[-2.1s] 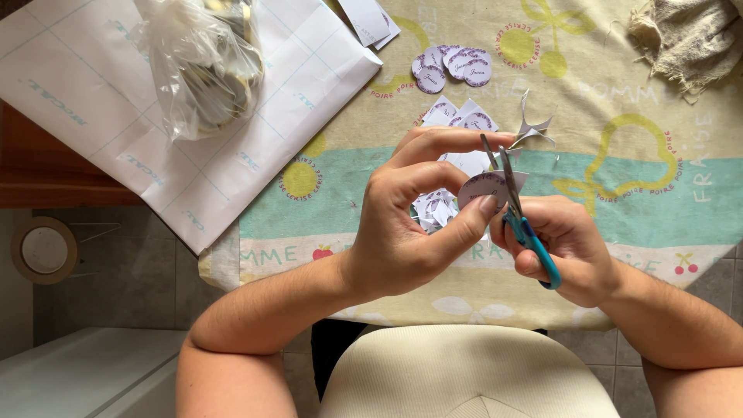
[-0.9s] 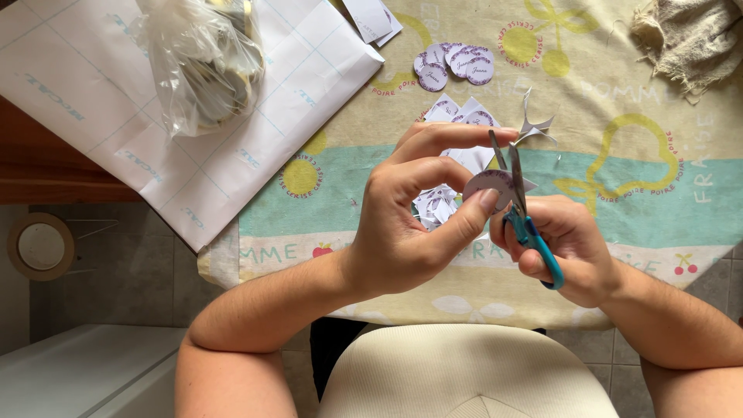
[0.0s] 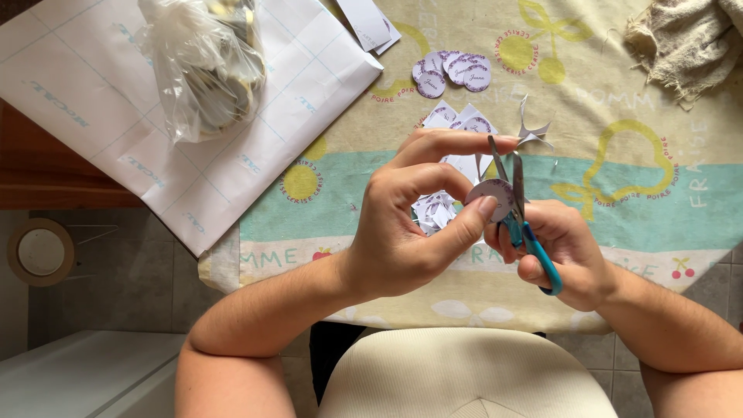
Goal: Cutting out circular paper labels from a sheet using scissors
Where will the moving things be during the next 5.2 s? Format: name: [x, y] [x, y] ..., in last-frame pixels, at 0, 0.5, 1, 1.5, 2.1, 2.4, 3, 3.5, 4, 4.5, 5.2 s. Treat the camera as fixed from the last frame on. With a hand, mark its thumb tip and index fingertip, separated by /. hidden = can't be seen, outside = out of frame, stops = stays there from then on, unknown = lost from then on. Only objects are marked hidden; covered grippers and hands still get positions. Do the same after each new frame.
teal-handled scissors: [520, 223] [522, 220] [519, 218] [519, 218] [667, 111] [651, 100] [558, 94] [548, 93] [539, 116] [568, 134] [506, 192]
round paper label with purple print: [490, 200] [492, 197] [487, 194] [486, 192] [445, 94] [435, 71] stops
square paper label with purple circle print: hidden hidden hidden hidden hidden hidden hidden hidden [449, 136] [466, 149] [485, 162]
left hand: [488, 198]/[477, 226] [493, 195]/[480, 221] [487, 190]/[477, 212] [485, 189]/[475, 210] [443, 77]/[456, 62] [454, 67]/[457, 57] [471, 187]/[475, 140] [471, 192]/[473, 150] [457, 140]/[459, 120] [469, 153]/[467, 157] [484, 160]/[481, 176]
right hand: [528, 266]/[515, 260] [531, 264]/[528, 262] [528, 263]/[529, 261] [522, 261]/[530, 262] [684, 147]/[603, 194] [651, 134]/[591, 176] [534, 110]/[513, 133] [539, 108]/[518, 141] [507, 143]/[503, 149] [536, 173]/[516, 166] [496, 230]/[473, 229]

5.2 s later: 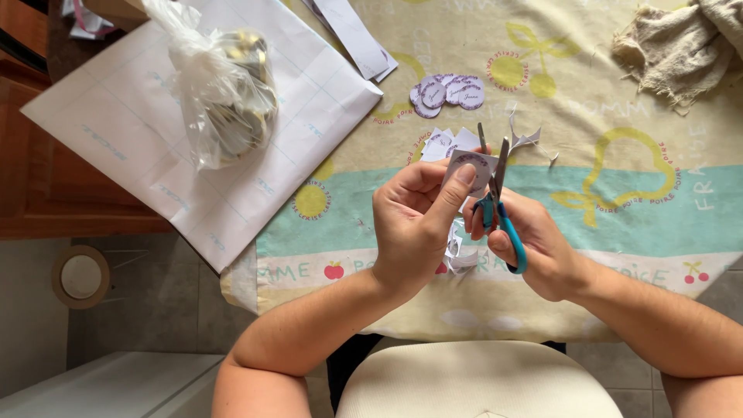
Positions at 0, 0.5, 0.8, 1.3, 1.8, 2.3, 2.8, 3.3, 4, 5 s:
teal-handled scissors: [493, 200] [491, 205] [490, 206] [496, 210] [496, 214] [500, 218] [503, 222] [503, 221] [495, 220] [496, 223]
square paper label with purple circle print: [470, 173] [467, 178] [466, 179] [468, 185] [466, 189] [467, 196] [467, 199] [469, 193] [460, 191] [456, 193]
left hand: [469, 171]/[468, 186] [467, 178]/[469, 189] [464, 179]/[466, 188] [467, 190]/[465, 203] [464, 192]/[459, 212] [469, 197]/[464, 218] [469, 201]/[467, 216] [474, 205]/[468, 215] [462, 196]/[457, 211] [459, 199]/[453, 211]
right hand: [484, 234]/[468, 236] [480, 237]/[470, 239] [480, 238]/[472, 248] [497, 245]/[485, 248] [498, 253]/[494, 257] [502, 256]/[497, 257] [505, 261]/[505, 259] [502, 261]/[493, 263] [493, 259]/[498, 266] [495, 264]/[508, 267]

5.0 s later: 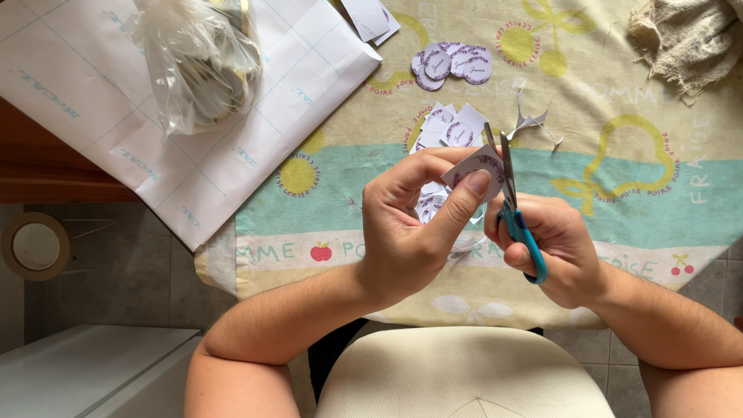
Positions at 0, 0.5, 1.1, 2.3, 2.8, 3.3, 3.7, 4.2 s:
square paper label with purple circle print: [476, 174] [474, 172] [486, 179] [491, 193] [490, 194] [490, 192] [482, 192] [478, 191]
left hand: [480, 181]/[471, 195] [476, 177]/[466, 195] [491, 189]/[475, 204] [498, 195]/[477, 215] [496, 197]/[468, 213] [494, 196]/[475, 206] [487, 187]/[485, 218] [490, 188]/[492, 209]
right hand: [511, 254]/[517, 256] [513, 251]/[519, 255] [522, 255]/[521, 254] [523, 260]/[511, 245] [528, 264]/[521, 251] [528, 261]/[518, 257] [511, 257]/[496, 244] [516, 259]/[515, 251]

